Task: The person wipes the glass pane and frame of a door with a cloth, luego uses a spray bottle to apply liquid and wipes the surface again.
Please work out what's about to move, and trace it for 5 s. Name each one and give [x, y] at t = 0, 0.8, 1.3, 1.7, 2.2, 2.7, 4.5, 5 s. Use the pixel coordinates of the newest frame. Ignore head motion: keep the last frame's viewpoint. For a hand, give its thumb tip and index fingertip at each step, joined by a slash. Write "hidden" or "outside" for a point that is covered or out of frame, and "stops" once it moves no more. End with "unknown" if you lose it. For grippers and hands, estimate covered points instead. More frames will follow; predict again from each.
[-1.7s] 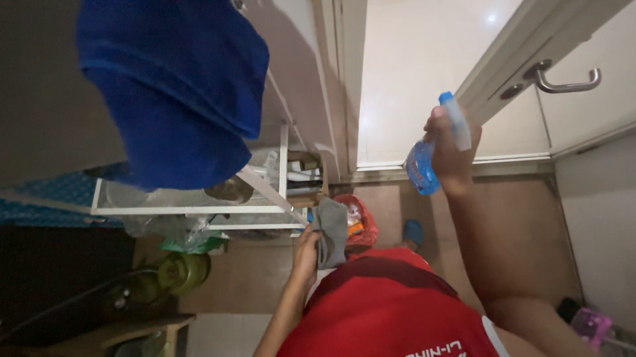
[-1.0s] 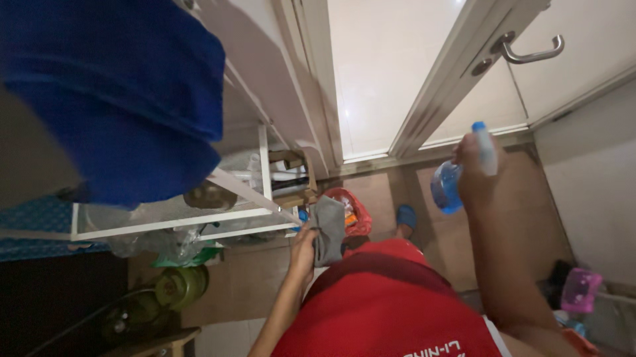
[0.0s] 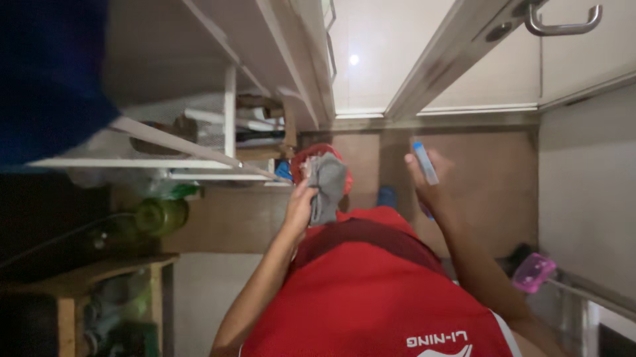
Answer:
blue spray bottle: [425, 182] [478, 163] [325, 145] [249, 124] [170, 102] hidden [178, 96] [178, 96]
gray cleaning cloth: [327, 186] [374, 177] [314, 172] [267, 159] [271, 167] [296, 139] outside outside
left hand: [315, 191]/[319, 176] [362, 184]/[355, 172] [308, 185]/[304, 169] [263, 172]/[256, 157] [266, 183]/[264, 165] [300, 176]/[297, 149] [326, 190]/[321, 178] [332, 172]/[326, 159]
right hand: [409, 156]/[414, 161] [462, 137]/[475, 122] [313, 129]/[324, 115] unknown

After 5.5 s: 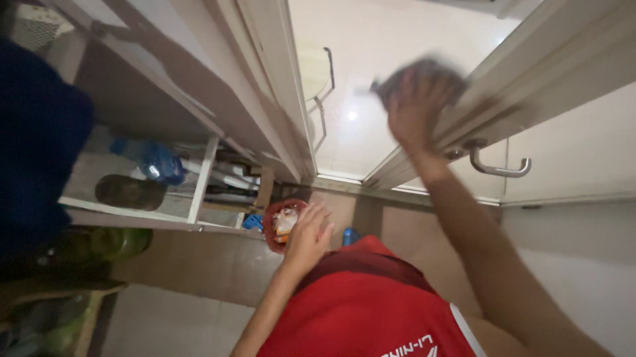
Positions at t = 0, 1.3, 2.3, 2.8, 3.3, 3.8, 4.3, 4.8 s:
gray cleaning cloth: [420, 84] [336, 89] [347, 76] [352, 71] [329, 119] [331, 120] [340, 128] [336, 134]
left hand: [330, 227]/[328, 212] [346, 194]/[343, 181] unknown
right hand: [394, 99]/[411, 71] [336, 113]/[323, 86] [423, 192]/[420, 176] [449, 189]/[432, 181] [492, 199]/[470, 196] [491, 189]/[469, 187] [478, 195]/[457, 195] [478, 199]/[459, 197]

